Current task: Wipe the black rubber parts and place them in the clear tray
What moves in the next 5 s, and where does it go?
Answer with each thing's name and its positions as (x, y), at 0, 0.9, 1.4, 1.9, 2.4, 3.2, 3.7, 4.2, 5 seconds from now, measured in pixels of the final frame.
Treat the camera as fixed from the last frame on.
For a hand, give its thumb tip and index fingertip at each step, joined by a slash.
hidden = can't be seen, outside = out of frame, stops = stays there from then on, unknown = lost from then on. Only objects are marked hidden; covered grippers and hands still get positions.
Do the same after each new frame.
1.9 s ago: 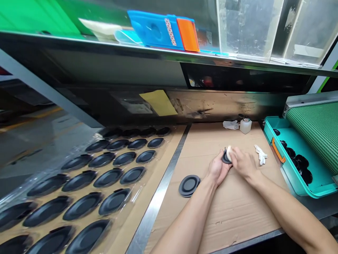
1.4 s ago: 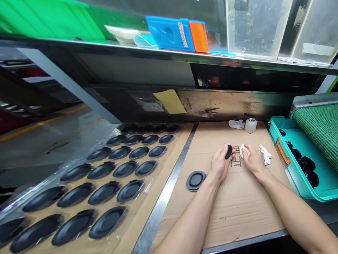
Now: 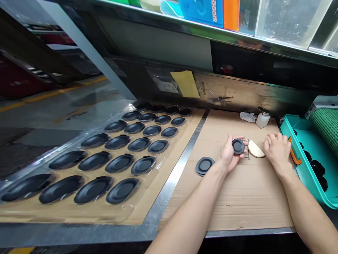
black round rubber part: (238, 147) (245, 154) (247, 161) (248, 162) (247, 163) (237, 148) (239, 148) (243, 151) (248, 158)
left hand: (235, 133)/(245, 137) (242, 140)/(251, 151) (249, 142)/(252, 163) (250, 144)/(252, 165) (250, 144)/(253, 164) (233, 142)/(246, 145) (233, 140)/(247, 145) (238, 140)/(250, 148) (246, 140)/(253, 158)
right hand: (267, 142)/(267, 141) (249, 149)/(247, 149) (250, 153)/(249, 158) (250, 155)/(251, 160) (250, 154)/(251, 159) (265, 144)/(264, 140) (252, 151)/(252, 147) (256, 145)/(254, 146) (250, 152)/(251, 155)

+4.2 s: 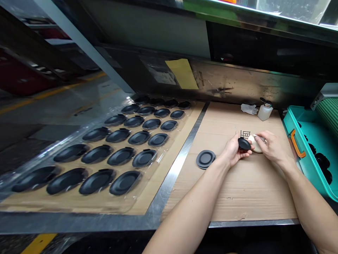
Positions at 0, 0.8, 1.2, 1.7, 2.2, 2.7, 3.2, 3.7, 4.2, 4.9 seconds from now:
black round rubber part: (244, 144) (249, 151) (250, 151) (250, 151) (241, 138) (225, 125) stops
black round rubber part: hidden hidden hidden hidden hidden outside outside (325, 112) (245, 140) (247, 138)
cream sponge pad: (254, 143) (253, 139) (251, 139) (255, 138) (262, 140) (267, 141) (269, 139) (270, 135) (273, 131) (255, 126)
left hand: (239, 132)/(252, 141) (247, 133)/(255, 150) (248, 134)/(255, 151) (249, 133)/(255, 151) (245, 126)/(243, 129) (229, 119)/(219, 120) outside outside (244, 133)/(250, 133) (245, 131)/(253, 131)
right hand: (258, 138)/(255, 139) (252, 144)/(253, 148) (253, 143)/(253, 147) (251, 144)/(252, 148) (249, 146)/(249, 141) (247, 146)/(247, 144) unknown

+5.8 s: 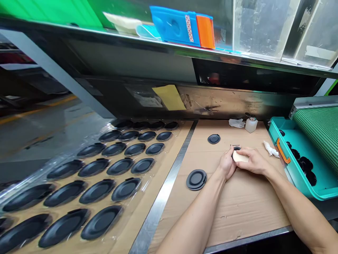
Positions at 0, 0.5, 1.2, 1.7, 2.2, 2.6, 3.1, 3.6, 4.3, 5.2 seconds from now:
cream sponge pad: (240, 157) (248, 152) (241, 150) (248, 154) (250, 155) (252, 155) (255, 157) stops
small white cloth: (271, 150) (271, 150) (271, 150) (271, 150) (243, 148) (239, 149) (237, 152) (242, 146) hidden (243, 151)
left hand: (234, 145)/(241, 146) (233, 146)/(241, 146) (233, 146)/(240, 144) (227, 146)/(235, 143) (233, 147)/(240, 144) (232, 147)/(238, 144) (231, 147)/(237, 145) (235, 148)/(241, 146) (222, 144)/(234, 145) (227, 143)/(240, 151)
right hand: (240, 162)/(237, 158) (244, 160)/(239, 153) (241, 149)/(239, 142) (252, 146)/(252, 148) (243, 149)/(242, 148) (241, 155)/(236, 149) (238, 158)/(233, 153) (243, 151)/(239, 150) (258, 146)/(257, 146) (243, 151)/(240, 150)

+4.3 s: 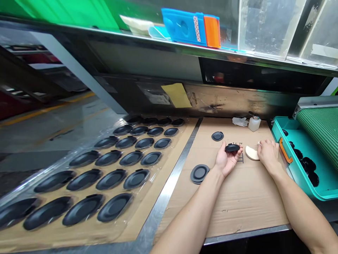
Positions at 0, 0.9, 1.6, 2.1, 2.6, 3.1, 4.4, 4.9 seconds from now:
black round rubber part: (232, 148) (236, 153) (240, 159) (242, 159) (240, 159) (240, 158) (242, 160) (239, 156)
left hand: (225, 141)/(237, 143) (230, 141)/(242, 149) (240, 146)/(245, 162) (242, 147)/(245, 163) (240, 146)/(245, 162) (237, 147)/(244, 156) (238, 145)/(248, 158) (235, 148)/(246, 154)
right hand: (260, 145)/(259, 145) (245, 149)/(242, 148) (243, 153)/(242, 155) (245, 154)/(243, 157) (243, 153)/(241, 155) (245, 151)/(243, 153) (244, 155)/(246, 161) (246, 150)/(244, 154)

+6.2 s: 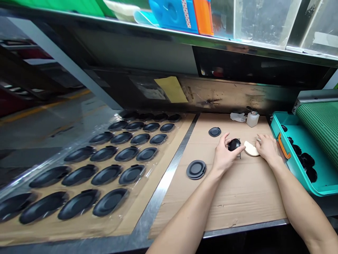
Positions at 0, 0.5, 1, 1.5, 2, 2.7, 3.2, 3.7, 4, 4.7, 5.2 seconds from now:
black round rubber part: (234, 145) (232, 144) (238, 156) (198, 168) (203, 170) hidden hidden hidden (192, 175) stops
black round rubber part: hidden hidden hidden hidden hidden hidden hidden (284, 136) (237, 141) (230, 143) (233, 146)
cream sponge pad: (251, 149) (243, 148) (240, 145) (247, 148) hidden hidden hidden hidden hidden (240, 135) (239, 139)
small white cloth: (259, 148) (269, 147) stops
stack of black rubber parts: (196, 169) (196, 169) (196, 169) (196, 169) (201, 172) hidden hidden hidden (194, 176) stops
left hand: (243, 145)/(231, 133) (241, 146)/(231, 130) (240, 150)/(235, 148) (205, 175)/(210, 154) (206, 178)/(212, 166) (279, 149)/(275, 142) (308, 169)/(308, 161) (287, 133)/(282, 129) (234, 137)/(241, 139) (240, 145)/(231, 138) (229, 138)/(235, 140)
right hand: (258, 140)/(257, 136) (244, 148)/(244, 143) (242, 147)/(242, 140) (242, 148)/(241, 142) (242, 149)/(242, 144) (238, 150)/(237, 143) unknown

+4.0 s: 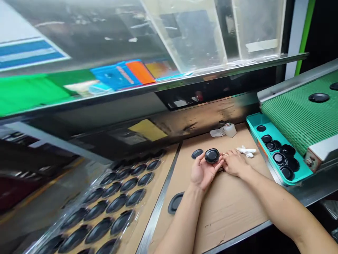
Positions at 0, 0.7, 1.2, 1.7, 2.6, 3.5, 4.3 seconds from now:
black round rubber part: (212, 156) (205, 160) (211, 161) (210, 162) (212, 166) (215, 160) hidden
cream sponge pad: hidden (221, 147) (221, 151) (214, 157) (216, 160) (216, 168) (218, 160)
left hand: (207, 153)/(216, 152) (213, 159)/(207, 155) (206, 155)/(210, 155) (205, 157)/(209, 153) (210, 157)/(217, 152) (212, 156)/(218, 153) unknown
right hand: (223, 162)/(223, 158) (217, 152)/(223, 145) (213, 156)/(220, 147) (213, 158)/(214, 152) (215, 159)/(220, 155) (216, 163)/(217, 164) (219, 157)/(224, 155)

